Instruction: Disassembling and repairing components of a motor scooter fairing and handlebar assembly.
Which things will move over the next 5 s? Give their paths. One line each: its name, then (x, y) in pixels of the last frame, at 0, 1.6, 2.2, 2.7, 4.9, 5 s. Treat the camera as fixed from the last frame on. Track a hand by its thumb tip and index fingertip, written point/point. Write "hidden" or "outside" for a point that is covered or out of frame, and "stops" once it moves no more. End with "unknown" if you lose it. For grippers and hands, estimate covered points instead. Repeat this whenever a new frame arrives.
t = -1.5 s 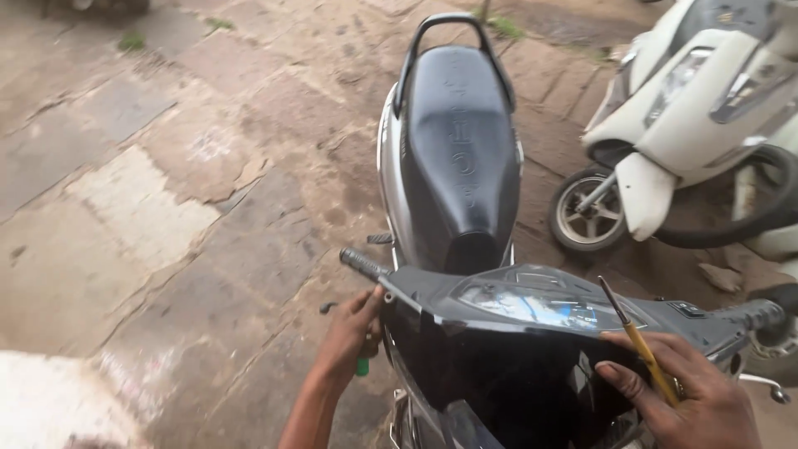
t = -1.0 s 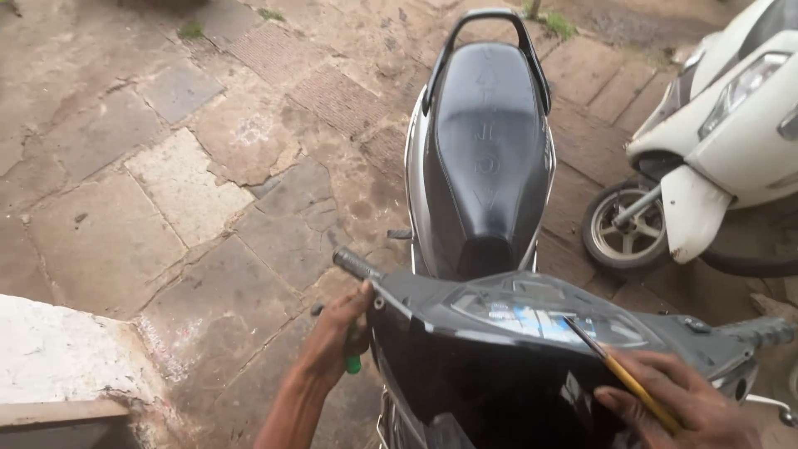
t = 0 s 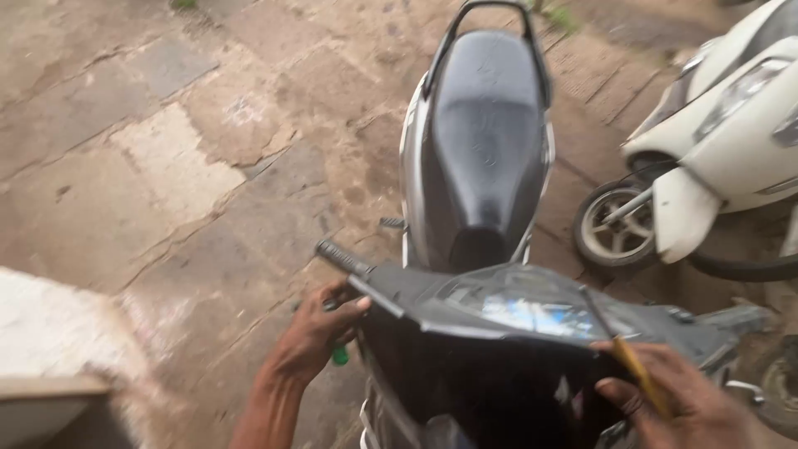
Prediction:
black headlight fairing: (480, 380) outside outside outside hidden hidden
yellow screwdriver: (626, 355) hidden outside outside outside outside
left hand: (366, 304)/(367, 293) (301, 417)/(317, 383) outside/(313, 415) outside unknown

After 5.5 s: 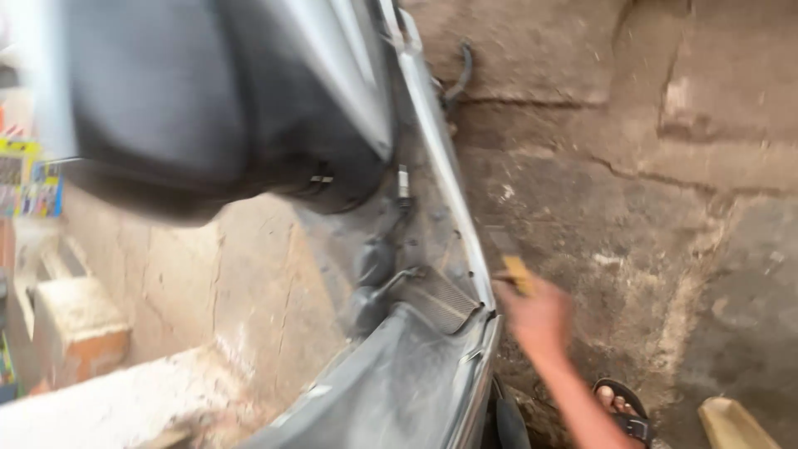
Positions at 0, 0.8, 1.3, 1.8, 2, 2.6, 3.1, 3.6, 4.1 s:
black headlight fairing: hidden (193, 411) (224, 387) (201, 386) (198, 395) (149, 439) (155, 418) (207, 392) (236, 373)
yellow screwdriver: (517, 274) (421, 439) (300, 349) (261, 353) (269, 355) (119, 371) (222, 340) (218, 355) (254, 298)
right hand: (502, 289)/(509, 282) (390, 416)/(431, 398) (267, 369)/(300, 342) (234, 370)/(261, 361) (244, 375)/(270, 360) (109, 394)/(129, 357) (197, 369)/(217, 362) (214, 345)/(187, 338) (241, 309)/(222, 313)

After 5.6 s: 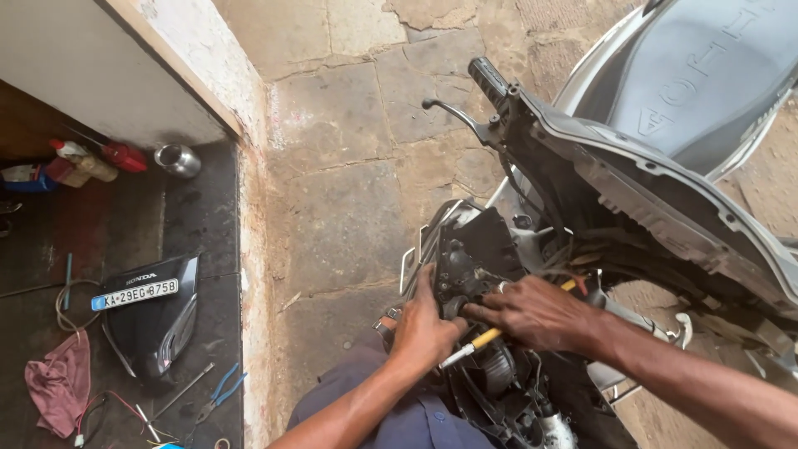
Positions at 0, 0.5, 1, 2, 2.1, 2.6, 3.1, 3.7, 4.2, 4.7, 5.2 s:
black headlight fairing: (505, 349) (517, 349) (539, 367) (486, 380) (488, 375) (493, 363) (500, 335) (498, 340) (506, 377) (534, 355) (545, 364)
yellow screwdriver: (511, 323) (551, 314) (582, 420) outside outside outside (593, 393) (528, 300) (594, 385) stops
green-handled screwdriver: hidden hidden (576, 390) outside outside hidden hidden (531, 323) (570, 370) stops
left hand: (456, 322)/(427, 259) (465, 318)/(426, 253) (553, 319)/(557, 316) (403, 350)/(427, 327) (407, 351)/(431, 326) (440, 307)/(446, 322) (460, 285)/(472, 296) (443, 261)/(444, 237) (445, 335)/(441, 250) (471, 332)/(454, 276) (468, 318)/(459, 278)
right hand: (499, 315)/(465, 302) (535, 318)/(494, 278) (533, 401)/(541, 374) outside/(467, 438) outside/(468, 440) outside/(492, 423) (522, 367)/(553, 348) (524, 324)/(540, 305) (474, 332)/(453, 309) (502, 316)/(475, 305) (511, 309)/(491, 304)

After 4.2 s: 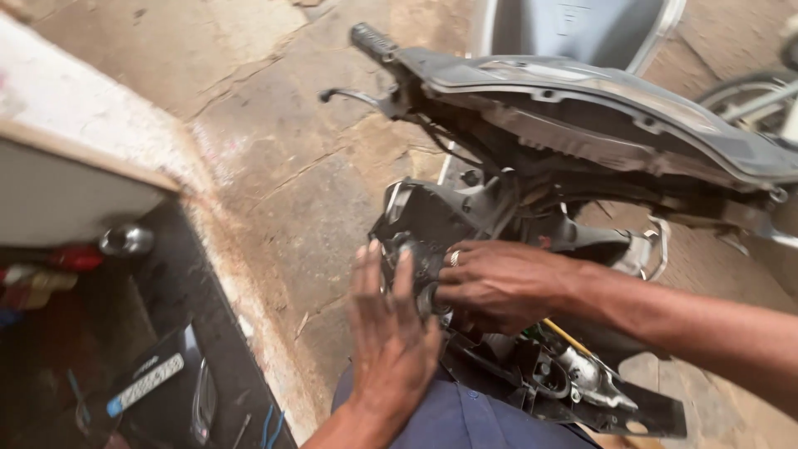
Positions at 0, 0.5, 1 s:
black headlight fairing: (505, 337) (526, 302) (541, 304)
left hand: (436, 321)/(393, 251) (460, 306)/(424, 261) (454, 292)/(430, 258)
right hand: (465, 303)/(437, 289) (485, 277)/(456, 277) (492, 266)/(473, 267)

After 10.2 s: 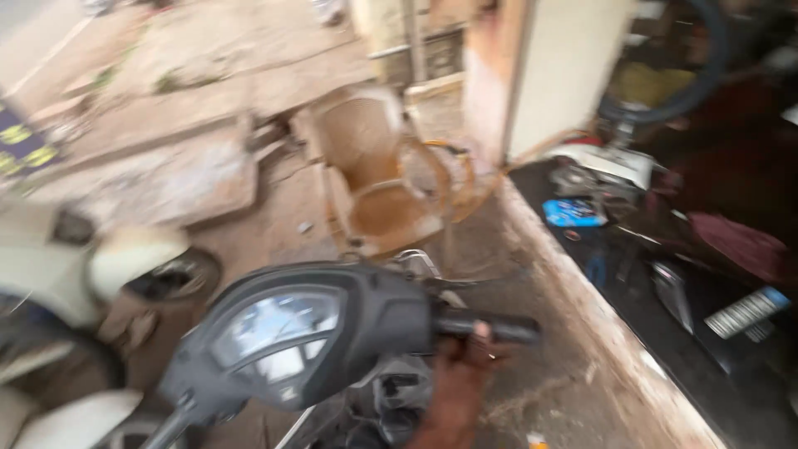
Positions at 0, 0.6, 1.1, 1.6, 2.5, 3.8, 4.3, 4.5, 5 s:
yellow utility knife: hidden (454, 407) (421, 360) (433, 357) (433, 352) (427, 345) stops
left hand: (479, 319)/(481, 315) (396, 382)/(406, 371) (399, 348)/(449, 298) (401, 364)/(458, 320) (398, 354)/(452, 318) (403, 345)/(438, 311) stops

